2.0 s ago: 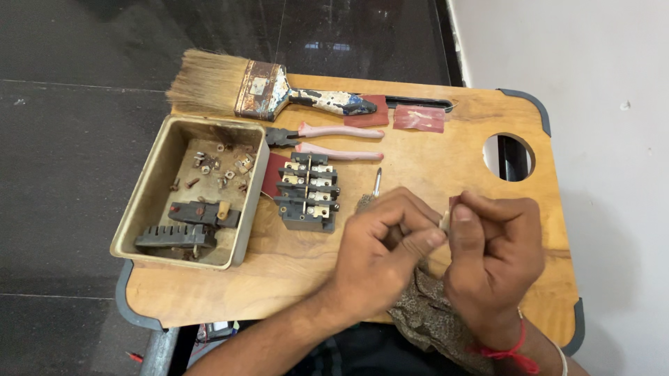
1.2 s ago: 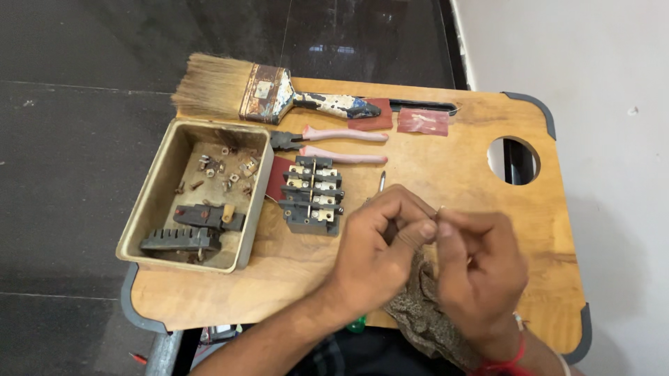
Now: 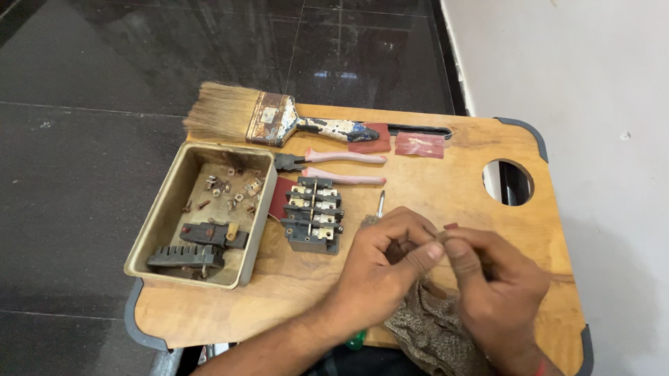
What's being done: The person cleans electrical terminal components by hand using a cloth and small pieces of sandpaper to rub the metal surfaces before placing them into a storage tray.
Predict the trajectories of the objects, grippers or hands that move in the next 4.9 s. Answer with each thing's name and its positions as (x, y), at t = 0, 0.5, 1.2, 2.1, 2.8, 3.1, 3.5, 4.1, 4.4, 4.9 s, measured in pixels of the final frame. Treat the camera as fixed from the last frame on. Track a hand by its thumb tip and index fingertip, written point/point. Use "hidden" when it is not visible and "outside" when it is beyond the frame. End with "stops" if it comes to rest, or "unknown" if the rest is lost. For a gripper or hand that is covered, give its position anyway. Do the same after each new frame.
small flat metal terminal: (440, 238) (441, 243) (440, 241) (439, 236) (429, 229) (405, 219) (424, 273) (438, 280) hidden hidden
narrow red sandpaper strip: (451, 228) (452, 225) (448, 225) hidden (486, 194) (406, 179) (397, 183) stops
brown cloth rag: (431, 326) (431, 326) (431, 326) (431, 326) (431, 326) (431, 326) (424, 336) (465, 295) (435, 319) (437, 321)
left hand: (440, 251)/(435, 257) (433, 249)/(430, 252) (434, 246)/(436, 248) (431, 243)/(439, 239) (413, 238)/(419, 241) (393, 230)/(400, 221) (404, 285)/(407, 280) (412, 281)/(422, 285) (422, 274)/(427, 261) (442, 298)/(433, 252)
right hand: (453, 241)/(450, 233) (454, 234)/(452, 239) (457, 231)/(460, 223) (450, 238)/(460, 234) (492, 191)/(508, 188) (405, 173)/(421, 156) (421, 299)/(433, 265) (529, 259)/(511, 263) (453, 274)/(446, 241) (462, 246)/(456, 271)

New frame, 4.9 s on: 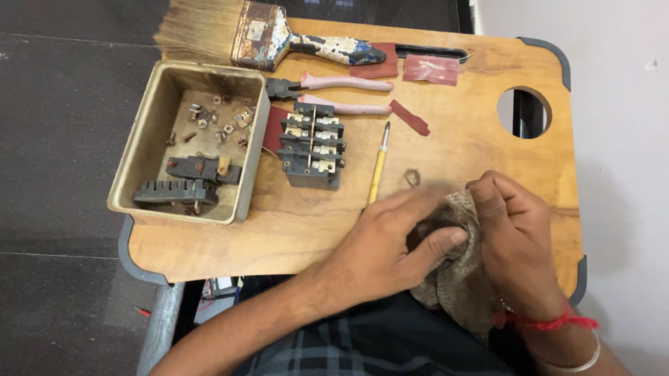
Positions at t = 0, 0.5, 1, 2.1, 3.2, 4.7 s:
brown cloth rag: (458, 261) (461, 265) (463, 263) (462, 261) (454, 269) (419, 301)
left hand: (459, 239)/(451, 192) (446, 218)/(416, 224) (451, 211)/(450, 197) (432, 193)/(434, 201) (440, 211)/(442, 209) (411, 201)/(415, 208)
right hand: (481, 186)/(471, 213) (474, 199)/(473, 199) (469, 204)/(466, 194) (500, 188)/(477, 199) (454, 213)/(453, 203) (457, 187)/(444, 180)

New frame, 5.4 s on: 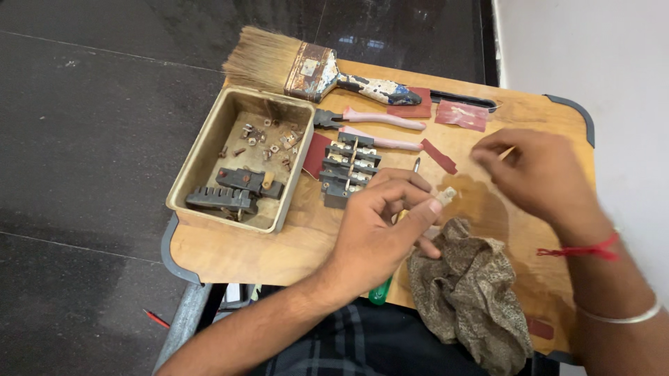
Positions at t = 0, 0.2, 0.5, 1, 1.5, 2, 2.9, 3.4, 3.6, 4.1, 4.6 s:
small flat metal terminal: (445, 196) (435, 188) (432, 185) (435, 184) (443, 186) (462, 181) (478, 182) (482, 169) (490, 174) (488, 175) (483, 175)
narrow red sandpaper strip: (439, 156) (436, 153) (480, 137) (456, 179) (449, 186) (466, 179) (487, 169) (492, 180) (497, 172) (493, 166) (490, 160)
left hand: (435, 207)/(441, 212) (427, 198)/(440, 198) (424, 193)/(435, 194) (428, 191)/(438, 192) (437, 198)/(437, 205) (453, 192)/(454, 200) (473, 191)/(472, 200) (471, 181)/(473, 186) (485, 186)/(484, 192) (482, 189)/(475, 203) (478, 190)/(468, 209)
right hand: (475, 150)/(477, 148) (440, 165)/(451, 157) (483, 152)/(480, 155) (481, 179)/(485, 183) (461, 183)/(462, 165) (486, 176)/(482, 167) (498, 172)/(495, 169) (513, 172)/(514, 169) (521, 172)/(522, 166) (517, 162)/(516, 154) (505, 158)/(506, 149)

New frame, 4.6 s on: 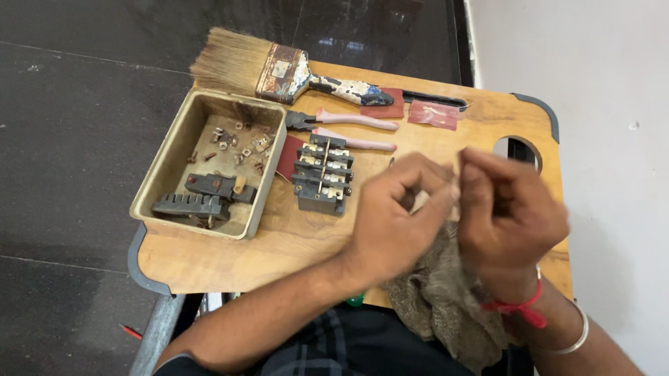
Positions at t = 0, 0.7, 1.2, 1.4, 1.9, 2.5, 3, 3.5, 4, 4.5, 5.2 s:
small flat metal terminal: (458, 174) (452, 174) (460, 173) (455, 169) (450, 181) (449, 183) (435, 181) (455, 214) hidden hidden hidden
narrow red sandpaper strip: (461, 160) hidden hidden hidden hidden (383, 169) stops
brown cloth rag: (439, 301) (439, 301) (439, 301) (439, 301) (439, 301) (450, 280) (466, 255) (461, 264) (445, 268) (454, 265) (444, 274)
left hand: (453, 189)/(444, 208) (445, 188)/(444, 196) (455, 186)/(452, 197) (447, 182)/(444, 193) (447, 190)/(442, 201) (442, 190)/(436, 207) (428, 192)/(424, 201) (443, 222)/(437, 226) (438, 206)/(426, 207) (447, 223)/(446, 216) (434, 221)/(433, 201)
right hand: (478, 156)/(479, 147) (475, 165)/(474, 162) (479, 163)/(478, 158) (479, 164)/(476, 160) (470, 166)/(472, 161) (450, 132)/(454, 108) (480, 191)/(475, 189) (480, 134)/(472, 160) (449, 181)/(445, 189) (468, 195)/(466, 195) (449, 208)/(451, 212)

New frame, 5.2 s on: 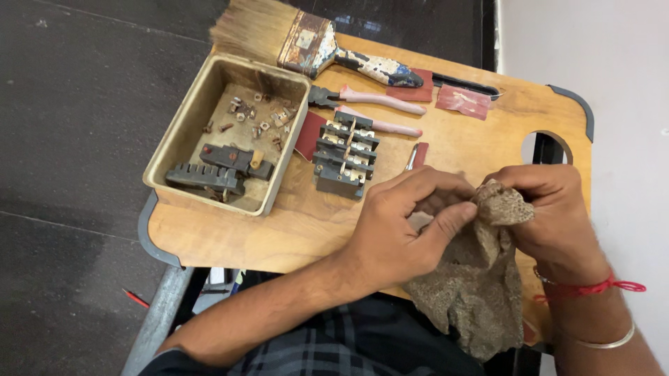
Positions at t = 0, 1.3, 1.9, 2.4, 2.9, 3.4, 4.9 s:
small flat metal terminal: hidden (468, 171) (484, 196) (457, 179) (431, 157) (437, 166) (442, 171)
narrow red sandpaper strip: (420, 156) (420, 156) (420, 156) (420, 156) (420, 156) (429, 148) (462, 183)
brown cloth rag: (476, 266) (458, 284) stops
left hand: (468, 211)/(468, 190) (452, 179)/(445, 173) (463, 206)/(465, 199) (453, 191)/(460, 182) (415, 170)/(427, 167) (422, 178)/(430, 180) (431, 178)/(435, 188)
right hand: (477, 199)/(478, 203) (467, 168)/(471, 160) (485, 199)/(511, 191) (478, 176)/(471, 176) (423, 168)/(437, 155) (436, 173)/(447, 149) (514, 195)/(488, 168)

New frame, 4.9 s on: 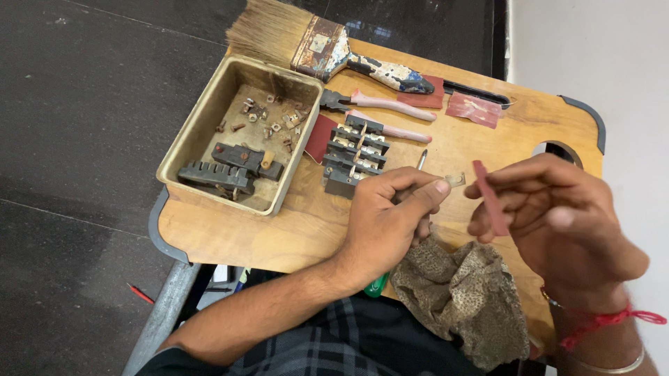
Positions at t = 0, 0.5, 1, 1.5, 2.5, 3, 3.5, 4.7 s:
small flat metal terminal: (454, 181) (465, 189) (478, 188) (493, 183) (494, 185) (495, 187) (495, 174) (513, 215)
narrow red sandpaper strip: (489, 197) (479, 187) (492, 185) hidden hidden hidden hidden hidden
left hand: (443, 188)/(446, 197) (459, 200)/(465, 202) (467, 200)/(478, 203) (479, 195)/(482, 207) (483, 194)/(479, 211) (483, 196)/(483, 209) (487, 192)/(483, 207) (492, 219)/(485, 233)
right hand: (528, 207)/(501, 180) (479, 177)/(491, 171) (493, 179)/(509, 193) (510, 177)/(525, 191) (522, 180)/(538, 193) (515, 174)/(531, 189) (510, 174)/(524, 183) (553, 135)/(566, 151)

